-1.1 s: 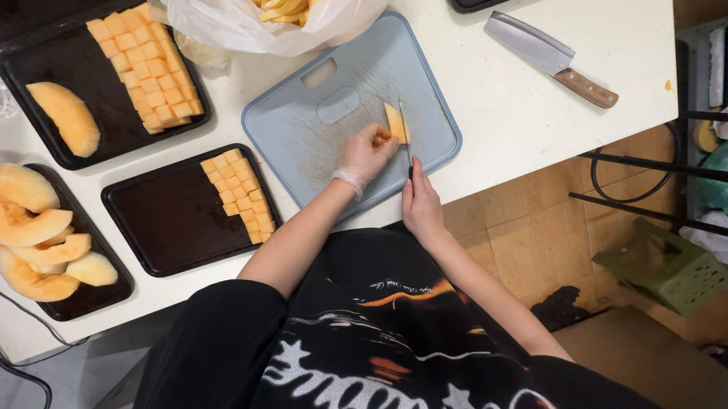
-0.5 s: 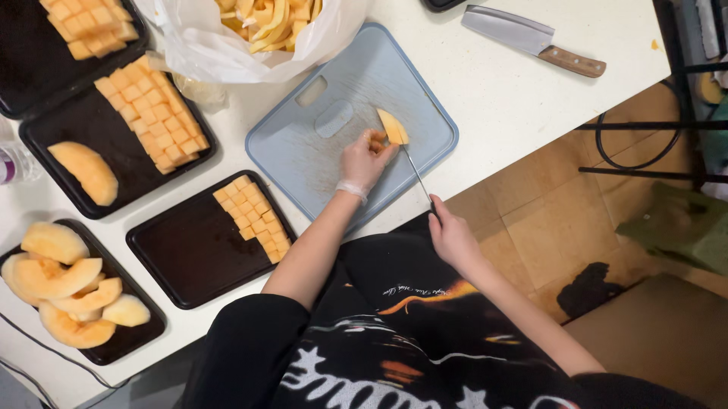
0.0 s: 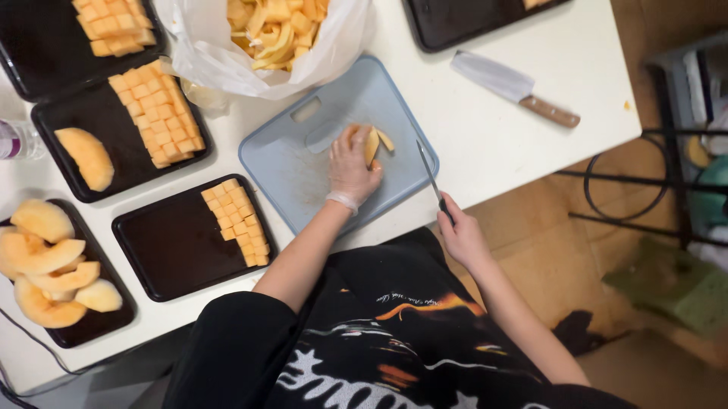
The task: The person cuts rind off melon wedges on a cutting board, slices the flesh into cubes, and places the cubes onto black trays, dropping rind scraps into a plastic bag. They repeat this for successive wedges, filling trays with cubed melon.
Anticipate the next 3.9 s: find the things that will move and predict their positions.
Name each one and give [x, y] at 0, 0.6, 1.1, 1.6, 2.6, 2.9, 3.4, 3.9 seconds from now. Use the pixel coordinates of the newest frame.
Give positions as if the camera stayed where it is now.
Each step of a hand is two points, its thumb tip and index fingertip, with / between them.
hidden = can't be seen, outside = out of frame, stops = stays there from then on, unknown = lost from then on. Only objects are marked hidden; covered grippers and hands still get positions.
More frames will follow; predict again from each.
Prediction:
small black-handled knife: [435, 185] [441, 154] [423, 167] [400, 170] [410, 162] [406, 165] [420, 185] [405, 164]
orange melon piece: [371, 147] [368, 145] [373, 144] [376, 148] [375, 149] [376, 148] [348, 160] [230, 257]
thin melon rind scrap: [386, 140] [290, 6] hidden hidden hidden hidden hidden hidden
orange melon cube: hidden hidden hidden hidden [382, 144] [381, 144] [358, 148] [242, 239]
left hand: [374, 162]/[370, 128] [317, 42]/[282, 21] [374, 159]/[364, 144] [378, 162]/[367, 155] [388, 158]/[371, 141] [387, 155]/[373, 141] [362, 158]/[348, 148] [252, 243]/[236, 235]
right hand: [440, 214]/[442, 193] [455, 184]/[451, 162] [442, 192]/[433, 170] [415, 196]/[409, 172] [425, 190]/[420, 167] [423, 189]/[418, 167] [442, 211]/[434, 191] [423, 191]/[417, 170]

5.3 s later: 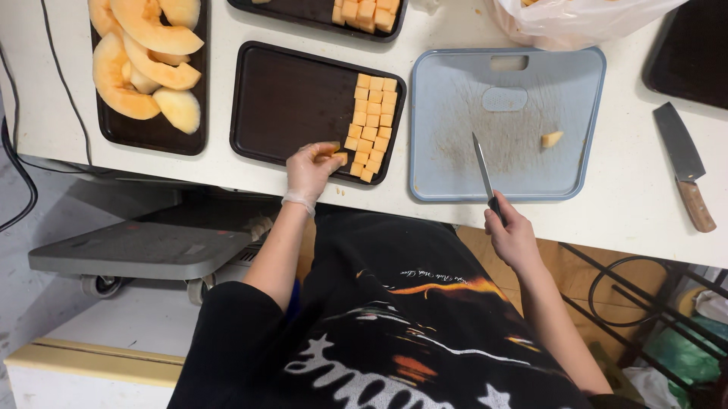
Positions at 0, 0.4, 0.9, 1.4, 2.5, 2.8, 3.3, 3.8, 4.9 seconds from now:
small black-handled knife: [488, 182] [490, 178] [483, 177] [485, 179] [482, 175] [481, 175] [483, 174] [508, 176] [464, 169]
orange melon piece: [326, 158] [327, 163] [332, 162] [334, 161] [344, 154] [342, 154] [337, 151] [467, 134] [462, 145]
orange melon cube: [340, 158] [340, 161] [346, 156] [345, 155] [352, 143] stops
left hand: [340, 159]/[335, 147] [339, 169]/[338, 151] [345, 168]/[340, 149] [346, 164]/[338, 155] [352, 160]/[339, 150] [347, 161]/[337, 153] [345, 157]/[336, 152] [472, 135]/[463, 133] [459, 153]/[454, 141]
right hand: [488, 212]/[492, 192] [490, 209]/[495, 190] [485, 208]/[490, 189] [485, 208]/[491, 189] [485, 206]/[490, 186] [485, 206]/[489, 185] [486, 205]/[491, 185] [499, 208]/[507, 189] [457, 202]/[467, 180]

